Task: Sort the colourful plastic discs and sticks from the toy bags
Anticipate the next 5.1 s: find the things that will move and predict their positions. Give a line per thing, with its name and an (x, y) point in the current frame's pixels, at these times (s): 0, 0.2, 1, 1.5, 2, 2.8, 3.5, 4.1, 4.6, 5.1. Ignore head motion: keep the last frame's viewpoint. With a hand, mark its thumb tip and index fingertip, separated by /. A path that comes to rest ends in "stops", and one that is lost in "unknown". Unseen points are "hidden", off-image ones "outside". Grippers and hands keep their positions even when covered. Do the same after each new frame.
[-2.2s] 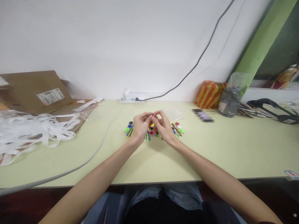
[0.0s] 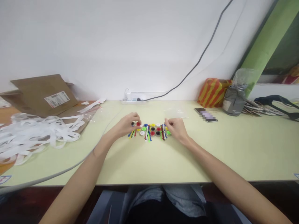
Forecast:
red plastic disc: (139, 123) (136, 125) (137, 128) (136, 129) (137, 130) (136, 131) stops
left hand: (142, 127)/(141, 127) (140, 130)/(138, 130) (139, 132)/(139, 130) (139, 133)/(138, 131) (139, 134)/(138, 133) (140, 136)/(140, 134) (134, 116)/(137, 118) (129, 112)/(135, 114) (129, 122)/(129, 112) (128, 121)/(127, 109)
right hand: (166, 119)/(170, 130) (166, 119)/(169, 131) (166, 120)/(170, 131) (166, 120)/(169, 131) (165, 121)/(169, 132) (165, 121)/(169, 132) (167, 118)/(171, 129) (187, 112)/(185, 109) (185, 117)/(184, 113) (183, 118)/(180, 114)

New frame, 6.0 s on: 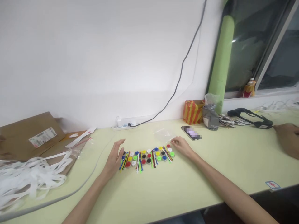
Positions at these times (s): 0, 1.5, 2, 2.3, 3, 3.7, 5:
red plastic disc: (169, 146) (152, 151) (150, 150) (150, 151) (151, 153) (153, 152) (156, 154)
red plastic stick: (167, 153) (167, 153) (167, 153) (169, 153) (168, 150) (157, 141) (156, 154)
left hand: (123, 148)/(126, 140) (152, 155)/(151, 154) (149, 153)/(149, 155) (151, 154)/(150, 156) (151, 155)/(149, 156) (153, 156)/(153, 156) (155, 158)/(154, 158)
right hand: (172, 143)/(170, 144) (158, 145)/(157, 144) (167, 148)/(167, 149) (168, 150)/(168, 152) (167, 150)/(168, 151) (158, 147)/(159, 145) (156, 153)/(157, 155)

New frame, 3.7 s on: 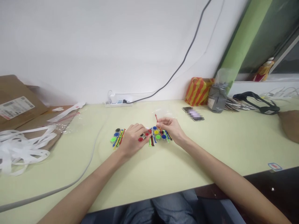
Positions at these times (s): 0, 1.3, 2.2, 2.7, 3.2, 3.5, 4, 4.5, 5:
red plastic disc: (149, 131) (153, 134) hidden hidden (176, 121) stops
red plastic stick: (156, 119) (154, 133) (171, 124) (171, 119) (174, 120) (174, 120) (175, 119) (176, 119) (182, 120)
left hand: (151, 135)/(150, 135) (153, 137)/(152, 137) (146, 131)/(151, 120) (145, 131)/(151, 121) (142, 130)/(148, 121) stops
right hand: (157, 125)/(158, 123) (155, 131)/(155, 135) (175, 125)/(174, 124) (176, 121)/(174, 121) (178, 115)/(177, 118) (178, 114)/(173, 114) (175, 118)/(171, 114) (180, 117)/(173, 115) (176, 118)/(172, 117)

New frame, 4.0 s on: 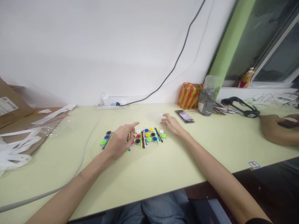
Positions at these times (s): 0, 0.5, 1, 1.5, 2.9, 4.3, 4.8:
white plastic disc: (162, 131) (162, 131) (162, 131) (162, 131) (162, 131) (139, 132) (139, 131)
left hand: (133, 133)/(140, 124) (133, 132)/(139, 123) (133, 133)/(139, 123) (133, 133)/(139, 123) (125, 137)/(139, 124) (139, 134)/(142, 130) (140, 134)/(138, 135)
right hand: (167, 121)/(163, 117) (171, 120)/(165, 118) (167, 121)/(164, 120) (163, 130)/(162, 131) (167, 124)/(164, 125) (157, 124)/(156, 125) (157, 135)/(156, 136)

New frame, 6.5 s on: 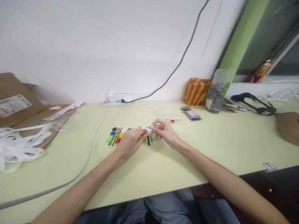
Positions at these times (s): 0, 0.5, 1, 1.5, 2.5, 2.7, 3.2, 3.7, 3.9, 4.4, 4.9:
white plastic disc: (149, 130) (150, 132) (149, 136) hidden hidden hidden hidden hidden hidden hidden (174, 125)
white plastic stick: (149, 129) (150, 132) (149, 136) (171, 120) hidden hidden hidden hidden hidden hidden (176, 125)
green plastic disc: (170, 132) (170, 132) (170, 132) (170, 132) (159, 124) (150, 130) (148, 133) (148, 132) (147, 131) (149, 132) (148, 134)
green plastic stick: hidden hidden hidden hidden hidden hidden hidden (165, 132) (163, 130) (151, 125) (146, 132)
left hand: (149, 133)/(148, 137) (149, 138)/(149, 140) (149, 139)/(149, 140) (145, 132)/(147, 122) (150, 136)/(150, 125) (150, 135)/(149, 131) (149, 137)/(147, 140) (146, 136)/(148, 134) (147, 135)/(147, 135) (150, 137)/(148, 140) (149, 137)/(149, 140)
right hand: (152, 127)/(154, 128) (152, 131)/(154, 131) (150, 132)/(156, 134) (168, 121)/(168, 123) (160, 126)/(160, 125) (152, 132)/(151, 129) (163, 134)/(163, 134) (163, 130)/(163, 131) (161, 127)/(161, 128) (150, 132)/(151, 128) (149, 133)/(148, 133)

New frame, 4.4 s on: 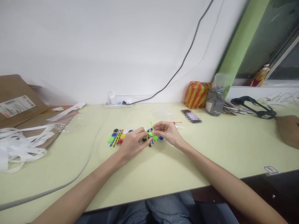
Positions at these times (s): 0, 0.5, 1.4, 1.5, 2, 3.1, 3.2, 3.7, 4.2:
green plastic disc: (150, 134) (150, 135) (148, 136) (149, 137) (157, 130) hidden hidden hidden hidden
green plastic stick: (152, 127) (147, 134) (148, 135) (149, 136) (157, 130) hidden hidden hidden hidden
yellow plastic disc: (158, 128) (158, 128) (158, 128) (158, 128) (158, 128) (158, 128) (157, 128) (151, 127) (148, 132)
left hand: (151, 138)/(149, 141) (150, 138)/(151, 142) (148, 137)/(145, 141) (149, 138)/(146, 142) (150, 137)/(150, 137) (147, 135)/(145, 140) (147, 135)/(145, 140) (149, 133)/(149, 124) (147, 134)/(147, 132)
right hand: (151, 133)/(152, 130) (151, 135)/(149, 134) (152, 137)/(151, 139) (151, 137)/(152, 139) (160, 130)/(159, 131) (159, 127)/(156, 126) (158, 127)/(156, 127) (152, 127)/(151, 127) (166, 128)/(165, 130)

